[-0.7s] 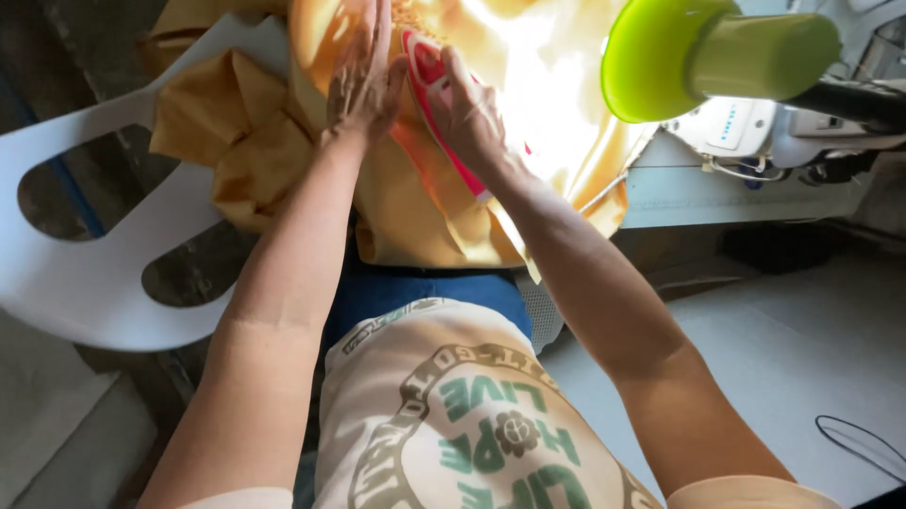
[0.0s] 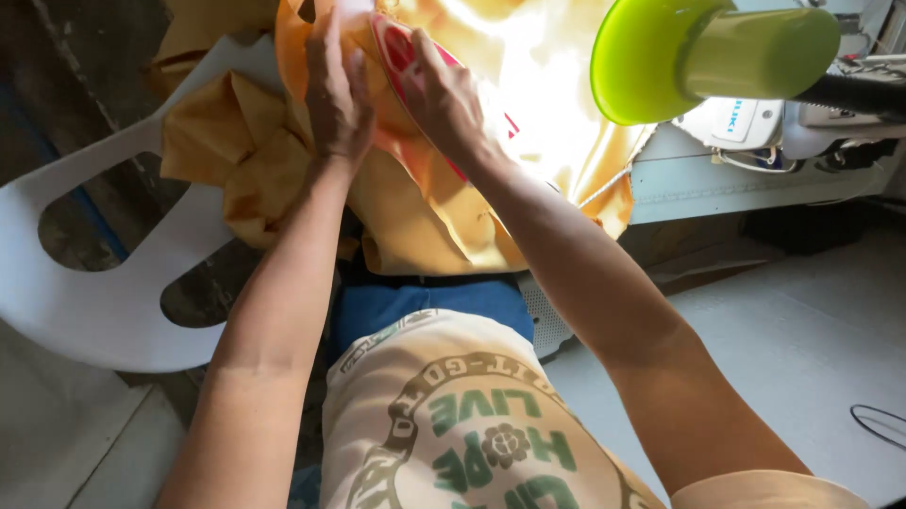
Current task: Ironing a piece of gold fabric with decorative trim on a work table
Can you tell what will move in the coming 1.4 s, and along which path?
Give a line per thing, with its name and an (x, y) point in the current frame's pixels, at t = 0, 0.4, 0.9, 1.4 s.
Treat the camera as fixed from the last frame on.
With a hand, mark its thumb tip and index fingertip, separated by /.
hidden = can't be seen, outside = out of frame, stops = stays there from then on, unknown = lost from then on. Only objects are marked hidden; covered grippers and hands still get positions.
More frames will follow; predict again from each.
red and white clothes iron: (432, 93) (476, 160) (527, 228) (732, 253)
left hand: (358, 60)/(339, 21) (428, 65)/(402, 20) (450, 89)/(404, 24) (368, 162)/(326, 137)
right hand: (404, 78)/(412, 55) (447, 127)/(449, 111) (507, 207)/(525, 174) (732, 264)/(748, 265)

